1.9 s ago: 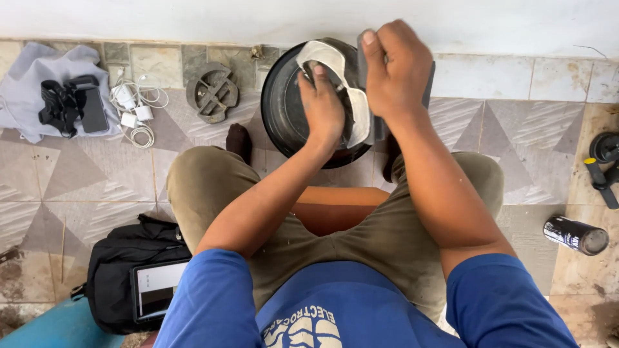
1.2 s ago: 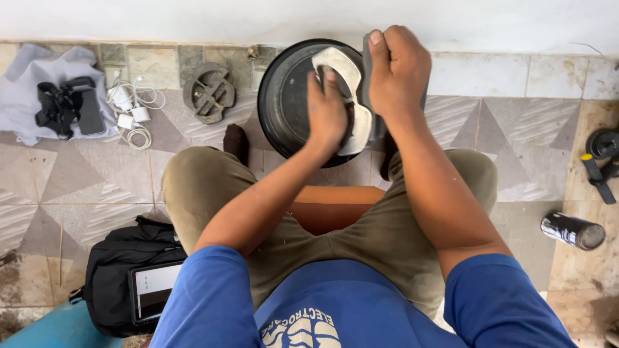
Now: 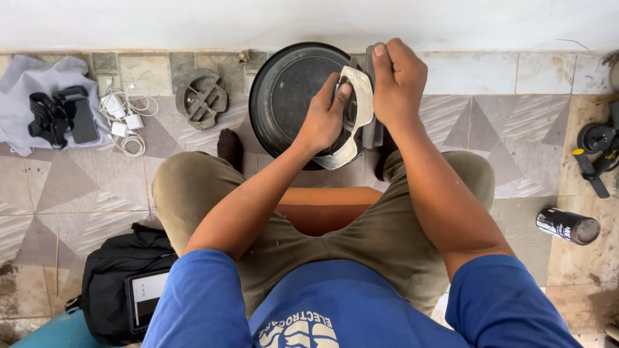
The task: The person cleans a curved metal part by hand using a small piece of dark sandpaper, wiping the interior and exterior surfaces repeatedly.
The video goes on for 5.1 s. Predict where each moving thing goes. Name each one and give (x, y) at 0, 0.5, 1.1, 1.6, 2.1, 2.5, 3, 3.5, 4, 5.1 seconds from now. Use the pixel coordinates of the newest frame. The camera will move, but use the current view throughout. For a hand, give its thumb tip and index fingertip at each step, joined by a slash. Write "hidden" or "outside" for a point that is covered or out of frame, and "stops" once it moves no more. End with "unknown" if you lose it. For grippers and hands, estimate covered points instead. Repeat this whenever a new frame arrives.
curved silver metal part: (356, 122) (356, 126) (337, 106) (347, 130) (311, 81) (311, 82) (301, 78) (288, 77) (277, 77) (290, 83)
folded dark sandpaper: (371, 97) (373, 88) (354, 119) (367, 108) (395, 95) (394, 95) (360, 102) (356, 110) (325, 119) (329, 104)
left hand: (347, 83)/(350, 96) (343, 90)/(342, 93) (325, 74)/(315, 64) (346, 88)/(342, 74) (288, 48)/(294, 39) (283, 49)/(301, 51) (272, 58)/(299, 62) (261, 59)/(290, 63) (255, 61)/(276, 67) (274, 76)/(266, 66)
right hand: (380, 44)/(391, 74) (378, 36)/(390, 68) (362, 67)/(372, 93) (382, 56)/(387, 84) (425, 62)/(410, 57) (393, 69)/(387, 60) (345, 107)/(361, 83) (346, 105)/(351, 70) (318, 132)/(326, 113) (329, 102)/(334, 92)

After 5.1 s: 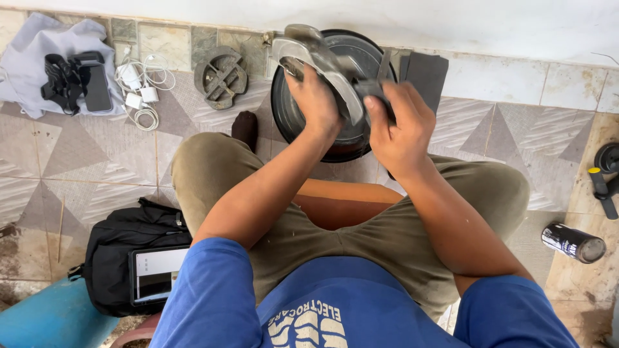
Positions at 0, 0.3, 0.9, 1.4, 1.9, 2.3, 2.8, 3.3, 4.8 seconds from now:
curved silver metal part: (324, 70) (345, 79) (349, 84) (354, 79) (335, 58) (332, 56) (342, 70) (312, 59) (297, 63)
folded dark sandpaper: (371, 97) (382, 92) (382, 82) (392, 58) (382, 91) (375, 81) (394, 85) (360, 117) (351, 133)
left hand: (310, 61)/(300, 49) (332, 63)/(315, 49) (329, 66)/(325, 55) (337, 62)/(330, 45) (330, 45)/(327, 35) (316, 38)/(320, 27) (340, 50)/(329, 45) (307, 42)/(321, 53) (295, 40)/(311, 30)
right hand: (372, 95)/(377, 85) (383, 89)/(386, 82) (389, 75)/(391, 85) (403, 55)/(402, 58) (396, 74)/(398, 66) (392, 58)/(390, 56) (391, 78)/(385, 81) (376, 96)/(369, 89) (363, 129)/(363, 116)

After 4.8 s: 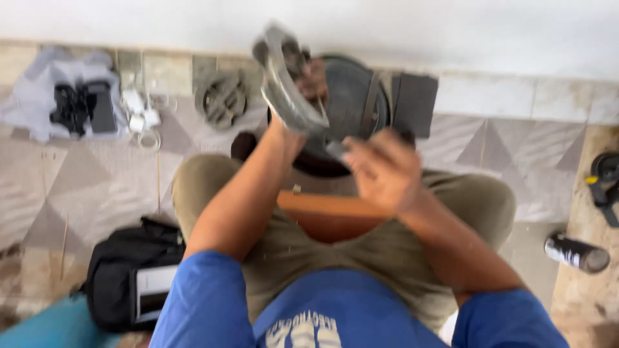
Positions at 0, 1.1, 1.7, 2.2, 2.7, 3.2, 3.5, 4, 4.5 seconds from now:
curved silver metal part: (288, 85) (316, 82) (336, 85) (348, 95) (354, 109) (356, 111) (364, 127) (358, 127) (349, 110)
folded dark sandpaper: (339, 151) (376, 143) (371, 149) (373, 130) (382, 118) (381, 132) (390, 112) (386, 132) (372, 136)
left hand: (285, 64)/(300, 55) (293, 55)/(318, 67) (307, 61)/(299, 52) (321, 69)/(303, 61) (334, 73)/(314, 60) (343, 77)/(327, 68) (360, 96)/(348, 77) (347, 93)/(330, 78) (332, 84)/(326, 77)
right hand: (350, 147)/(349, 135) (375, 129)/(393, 86) (363, 131)/(379, 101) (371, 111)/(385, 94) (384, 87)/(395, 65) (386, 94)/(385, 79) (404, 70)/(401, 60) (390, 91)/(385, 82) (376, 99)/(370, 90)

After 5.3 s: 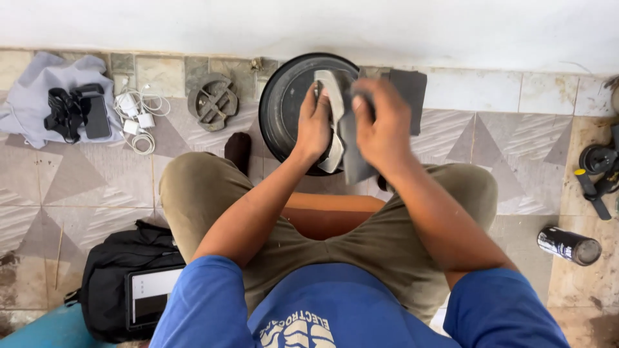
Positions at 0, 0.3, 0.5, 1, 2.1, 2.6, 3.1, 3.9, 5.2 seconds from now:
curved silver metal part: (336, 118) (350, 135) (340, 126) (353, 140) (335, 125) (345, 127) (314, 97) (310, 116) (315, 108)
folded dark sandpaper: (355, 137) (366, 112) (357, 137) (381, 121) (361, 132) (374, 125) (385, 138) (384, 123) (364, 124)
left hand: (324, 89)/(323, 79) (344, 105)/(330, 92) (333, 97)/(323, 86) (353, 117)/(347, 96) (332, 95)/(323, 88) (339, 96)/(343, 89) (294, 61)/(303, 45) (305, 77)/(336, 82) (288, 76)/(322, 89)
right hand: (360, 94)/(356, 85) (375, 68)/(369, 62) (367, 90)/(360, 84) (374, 78)/(369, 74) (367, 87)/(360, 81) (373, 76)/(366, 70) (394, 96)/(394, 86) (397, 76)/(391, 77) (365, 81)/(364, 76)

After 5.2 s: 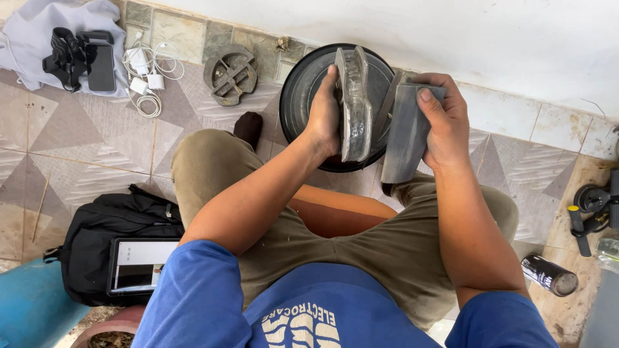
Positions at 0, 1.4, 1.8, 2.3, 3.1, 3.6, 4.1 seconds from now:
curved silver metal part: (354, 104) (372, 114) (375, 123) (372, 137) (373, 149) (360, 115) (368, 114)
folded dark sandpaper: (407, 131) (410, 137) (408, 138) (404, 124) (412, 133) (392, 126) (400, 114)
left hand: (333, 65)/(365, 85) (371, 72)/(364, 95) (379, 85)/(365, 102) (376, 99)/(365, 115) (382, 114)/(372, 122) (362, 94)/(355, 101) (372, 85)/(365, 95)
right hand: (421, 88)/(418, 82) (399, 101)/(409, 84) (394, 104)/(407, 92) (392, 94)/(406, 83) (396, 103)/(404, 88) (385, 106)/(389, 93) (396, 91)/(403, 80)

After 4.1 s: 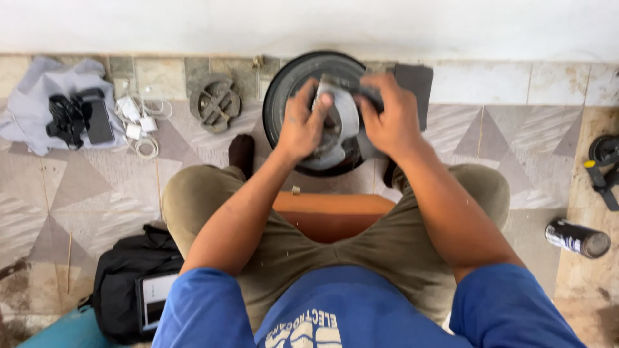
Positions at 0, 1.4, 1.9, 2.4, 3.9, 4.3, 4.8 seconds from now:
curved silver metal part: (337, 126) (349, 139) (364, 182) (348, 147) (333, 133) (346, 143) (363, 164)
folded dark sandpaper: (368, 120) (387, 139) (394, 153) (381, 147) (383, 152) (383, 144) (403, 156)
left hand: (332, 99)/(331, 107) (349, 124)/(349, 125) (375, 173)/(360, 160) (352, 132)/(346, 133) (306, 105)/(321, 111) (337, 114)/(347, 126) (364, 143)/(359, 147)
right hand: (359, 99)/(363, 87) (369, 117)/(372, 106) (363, 120)/(367, 110) (360, 121)/(368, 112) (373, 127)/(386, 113) (371, 120)/(385, 109) (378, 127)/(384, 109)

